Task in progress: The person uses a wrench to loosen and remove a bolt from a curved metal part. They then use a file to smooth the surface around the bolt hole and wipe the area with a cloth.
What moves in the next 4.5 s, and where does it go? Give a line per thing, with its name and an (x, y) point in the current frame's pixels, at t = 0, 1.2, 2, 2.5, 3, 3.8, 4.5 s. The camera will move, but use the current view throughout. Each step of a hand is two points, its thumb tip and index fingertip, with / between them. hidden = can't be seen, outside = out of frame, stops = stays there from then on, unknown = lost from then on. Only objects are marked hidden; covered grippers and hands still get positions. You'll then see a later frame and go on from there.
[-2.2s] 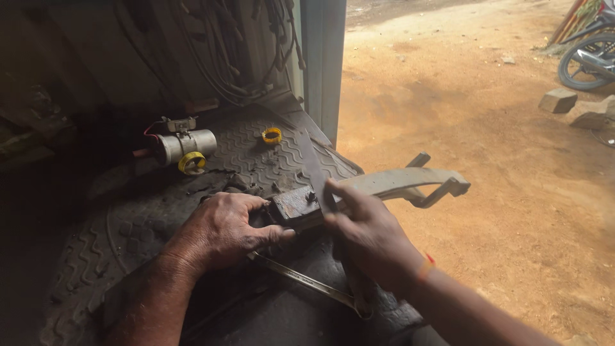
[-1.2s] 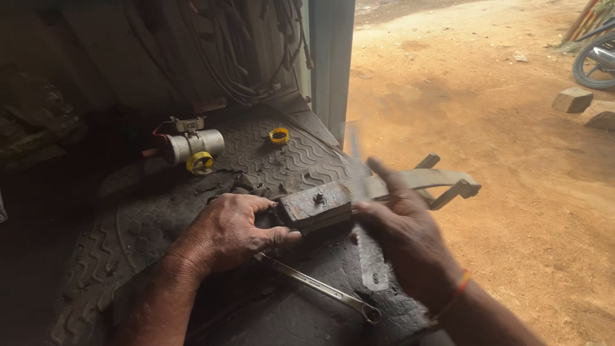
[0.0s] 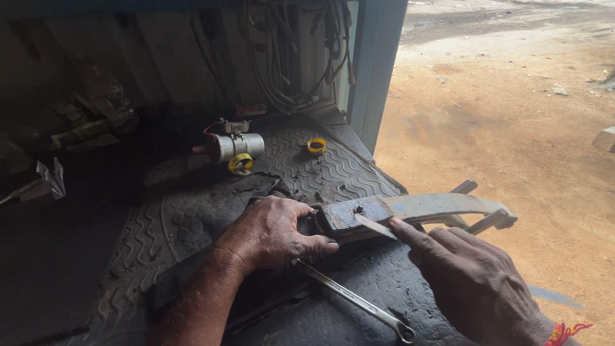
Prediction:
flat steel hacksaw blade: (461, 261) (423, 233) (420, 228) (432, 232) (449, 278) (419, 260) (436, 276)
left hand: (335, 252)/(315, 229) (332, 257)/(312, 233) (330, 256)/(309, 240) (333, 257)/(309, 240) (339, 255)/(322, 231) (333, 252)/(314, 229) (333, 256)/(316, 232)
right hand: (421, 260)/(399, 216) (379, 237)/(331, 206) (379, 233)/(323, 210) (388, 240)/(327, 209) (400, 267)/(352, 216) (361, 243)/(328, 206) (385, 271)/(368, 227)

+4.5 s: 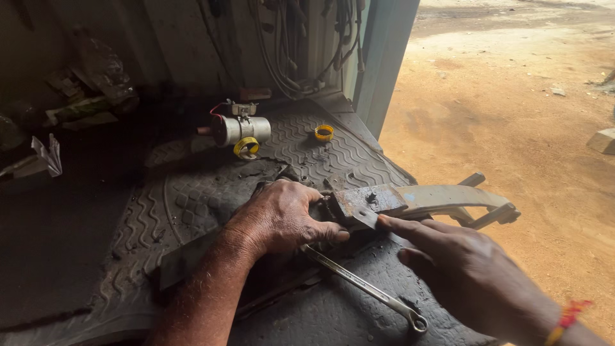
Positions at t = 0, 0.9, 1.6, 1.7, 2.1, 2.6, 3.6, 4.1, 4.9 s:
flat steel hacksaw blade: (452, 264) (462, 260) (464, 264) (490, 276) (503, 217) (508, 203) (470, 198) (499, 206) (525, 226)
right hand: (399, 258)/(382, 214) (403, 242)/(375, 217) (415, 252)/(392, 222) (431, 264)/(411, 235) (446, 220)/(425, 205) (420, 211)/(403, 201) (385, 223)/(363, 210) (407, 216)/(386, 208) (441, 202)/(417, 201)

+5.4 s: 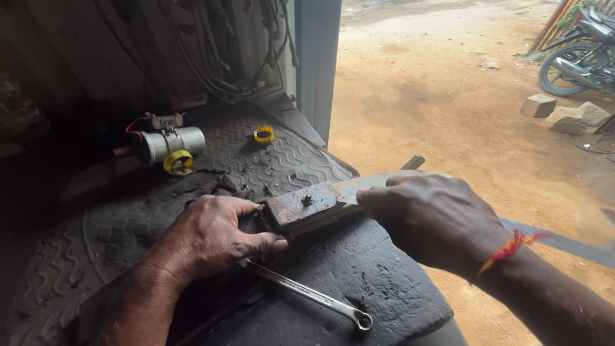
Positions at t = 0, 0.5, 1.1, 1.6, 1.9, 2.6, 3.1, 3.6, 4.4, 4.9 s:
flat steel hacksaw blade: (480, 223) (452, 196) (432, 178) (416, 169) (397, 170) (383, 167) (370, 181) (402, 249) stops
dirty brown cloth: (226, 185) (226, 185) (226, 185) (226, 185) (226, 185) (226, 185) (210, 187) (198, 190) (296, 190) (319, 191)
left hand: (282, 246)/(259, 216) (287, 248)/(270, 224) (289, 246)/(272, 229) (282, 248)/(270, 230) (288, 250)/(273, 228) (296, 250)/(275, 231) (285, 230)/(274, 206) (208, 217)/(186, 187) (292, 220)/(288, 208) (312, 191)/(304, 173)
right hand: (370, 197)/(356, 200) (345, 195)/(343, 194) (332, 186)/(333, 185) (316, 189)/(315, 186) (314, 192)/(308, 189) (308, 200)/(289, 198) (293, 209)/(275, 205) (337, 234)/(346, 206) (354, 236)/(342, 191) (364, 234)/(350, 188)

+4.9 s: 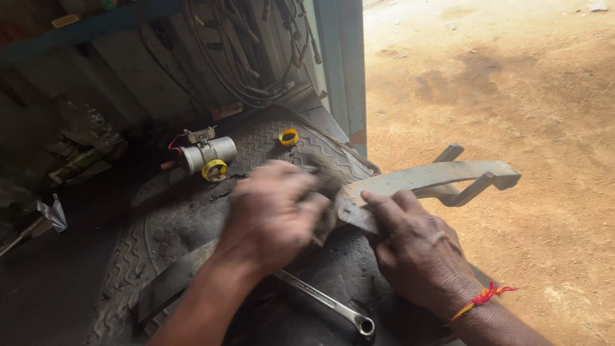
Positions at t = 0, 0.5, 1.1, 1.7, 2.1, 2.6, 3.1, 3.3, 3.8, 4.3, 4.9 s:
flat steel hacksaw blade: (418, 252) (426, 244) (418, 247) (417, 249) (418, 242) (424, 237) (437, 244) (438, 250) (458, 246) (472, 220) (475, 222)
dirty brown cloth: (323, 197) (346, 204) (304, 220) (301, 196) (264, 183) (362, 195) (325, 229) (261, 168) (281, 190) stops
left hand: (318, 197)/(311, 180) (325, 223)/(333, 208) (297, 217)/(295, 202) (299, 170)/(297, 180) (252, 165)/(253, 156) (343, 183)/(338, 187) (308, 243)/(317, 229) (228, 148)/(243, 146) (282, 182)/(272, 187) (288, 184)/(279, 190) (282, 183)/(275, 188)
right hand: (379, 236)/(364, 189) (377, 224)/(378, 192) (371, 221)/(374, 191) (369, 229)/(370, 193) (361, 228)/(375, 183) (381, 204)/(398, 170) (385, 211)/(387, 180) (376, 216)/(373, 183) (369, 223)/(356, 203) (365, 213)/(362, 219) (357, 207)/(360, 220)

